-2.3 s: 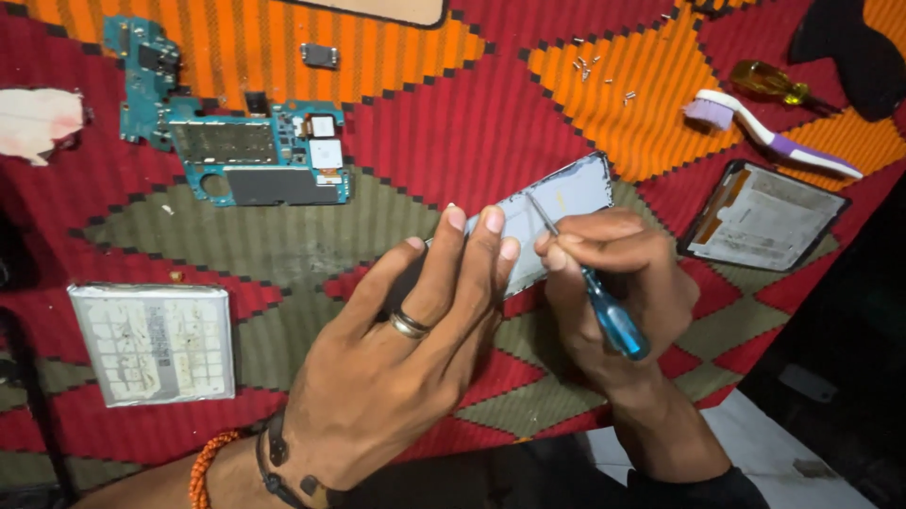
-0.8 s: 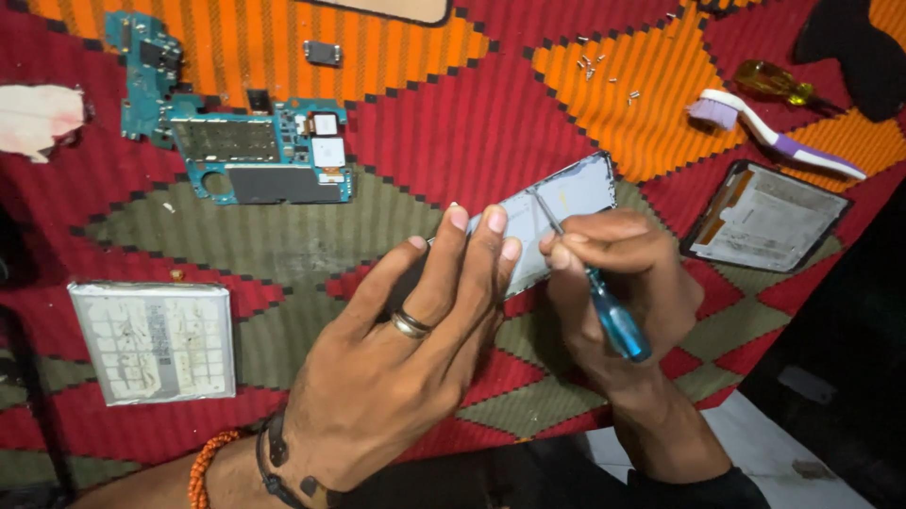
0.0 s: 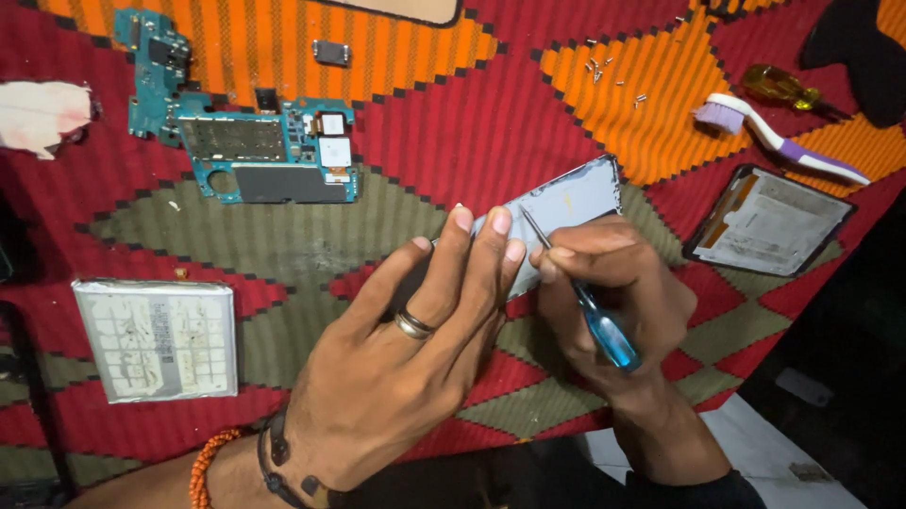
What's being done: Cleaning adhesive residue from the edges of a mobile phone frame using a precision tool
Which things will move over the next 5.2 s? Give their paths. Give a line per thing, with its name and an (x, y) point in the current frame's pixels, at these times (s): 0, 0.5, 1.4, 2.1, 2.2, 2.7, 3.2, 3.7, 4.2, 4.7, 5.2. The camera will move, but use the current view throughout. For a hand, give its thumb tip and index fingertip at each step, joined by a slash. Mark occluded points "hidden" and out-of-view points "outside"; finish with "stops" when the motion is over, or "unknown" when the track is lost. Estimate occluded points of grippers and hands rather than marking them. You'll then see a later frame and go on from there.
blue-handled precision screwdriver: (580, 291) (585, 290) (600, 278) (601, 279) (603, 277) (605, 275) (608, 274) (607, 275) (619, 269) stops
left hand: (487, 308)/(516, 242) (487, 309)/(515, 242) (488, 307)/(515, 243) (492, 307)/(517, 243) (493, 306)/(516, 242) (494, 306)/(516, 241) (492, 312)/(516, 243) (493, 308)/(517, 239) (491, 306)/(516, 241) (507, 302)/(518, 241) (495, 297)/(517, 240)
right hand: (551, 257)/(569, 260) (555, 255)/(576, 265) (567, 249)/(585, 256) (564, 248)/(587, 255) (567, 248)/(586, 255) (567, 247)/(587, 257) (570, 243)/(591, 255) (573, 242)/(592, 250) (589, 234)/(605, 248) stops

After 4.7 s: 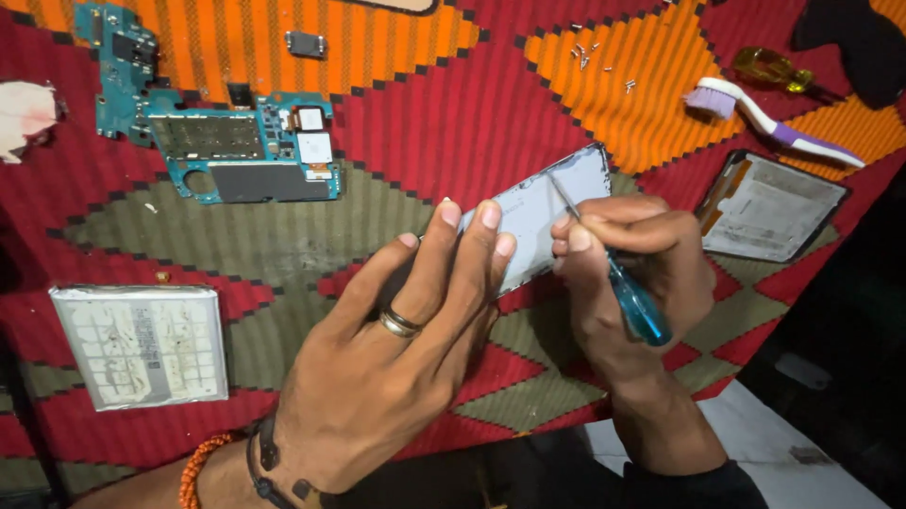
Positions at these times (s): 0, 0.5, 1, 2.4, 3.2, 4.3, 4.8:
left hand: (497, 297)/(506, 234) (484, 292)/(505, 234) (486, 299)/(504, 235) (478, 298)/(501, 237) (480, 295)/(501, 235) (476, 290)/(501, 231) (476, 268)/(509, 226)

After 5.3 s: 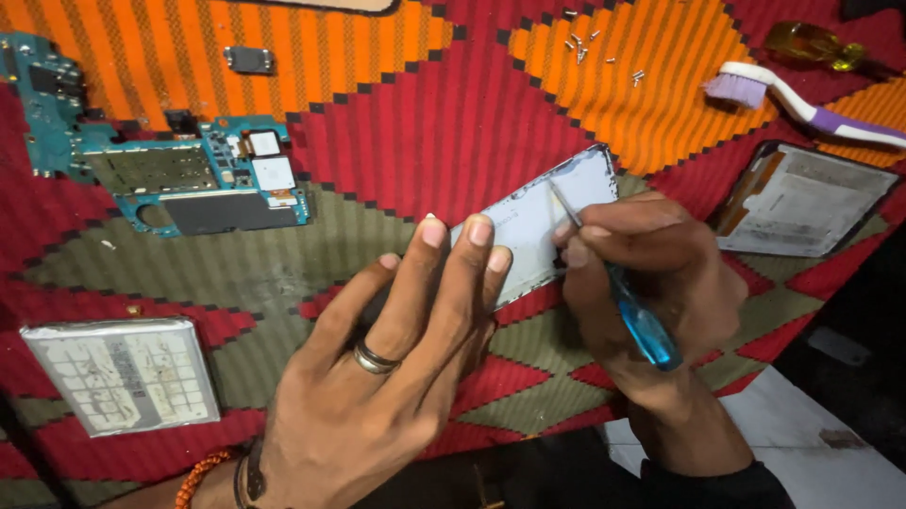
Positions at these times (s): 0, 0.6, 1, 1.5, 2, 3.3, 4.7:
blue-handled precision screwdriver: (613, 276) (631, 274) (639, 272) (633, 272) (621, 274) (643, 270) (633, 275)
left hand: (470, 302)/(499, 247) (485, 300)/(505, 251) (483, 310)/(508, 252) (485, 309)/(506, 254) (492, 310)/(508, 252) (491, 310)/(513, 254) (500, 301)/(508, 252)
right hand: (578, 241)/(600, 245) (597, 232)/(613, 235) (602, 238)/(623, 237) (599, 241)/(621, 236) (594, 240)/(616, 240) (615, 237)/(627, 237) (600, 240)/(617, 240)

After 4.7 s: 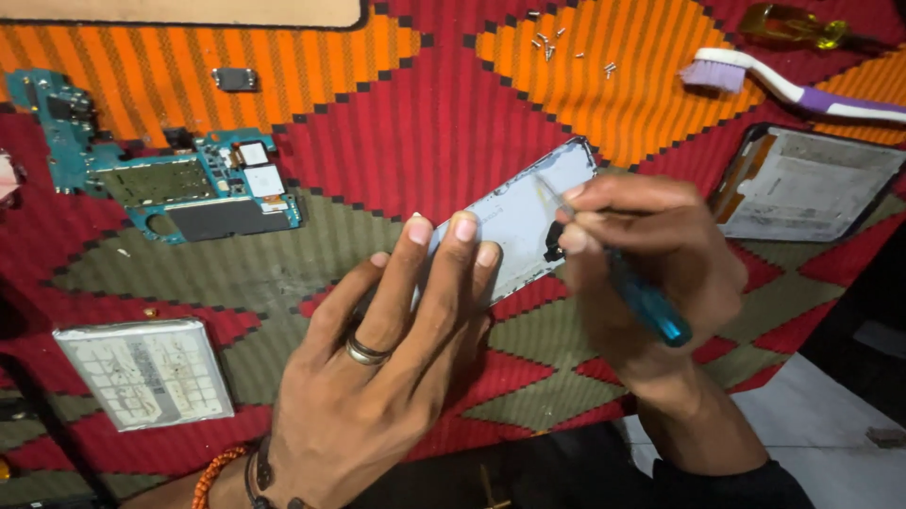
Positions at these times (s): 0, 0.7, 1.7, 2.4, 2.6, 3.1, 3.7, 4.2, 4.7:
right hand: (580, 229)/(598, 229) (565, 230)/(589, 237) (580, 226)/(600, 223) (579, 222)/(601, 228) (587, 218)/(606, 225) (594, 215)/(608, 222) (575, 228)/(598, 231) (588, 215)/(606, 224) (587, 221)/(604, 225)

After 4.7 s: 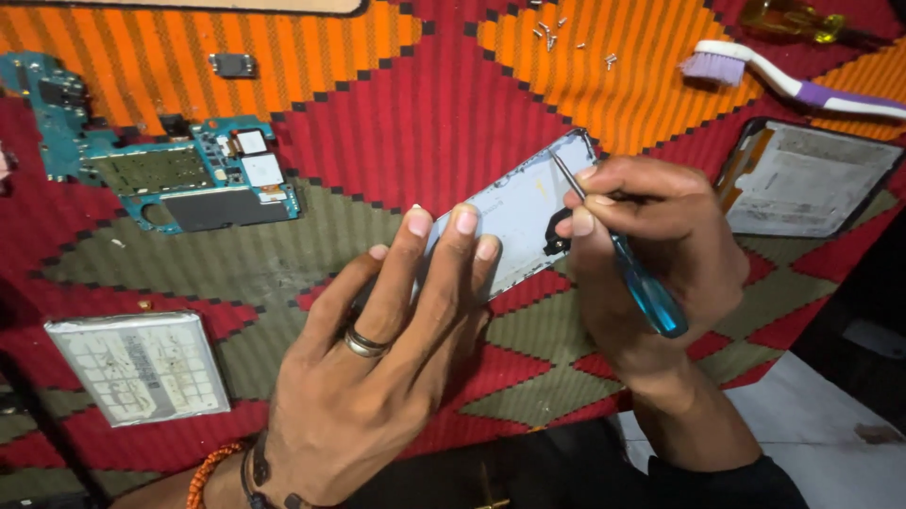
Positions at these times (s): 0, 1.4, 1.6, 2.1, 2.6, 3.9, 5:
blue-handled precision screwdriver: (619, 246) (609, 251) (606, 258) (600, 256) (598, 257) (624, 240) (623, 242)
right hand: (587, 215)/(603, 219) (572, 221)/(595, 225) (572, 220)/(595, 225) (567, 220)/(592, 229) (566, 223)/(589, 228) (588, 209)/(605, 213) (589, 211)/(602, 216)

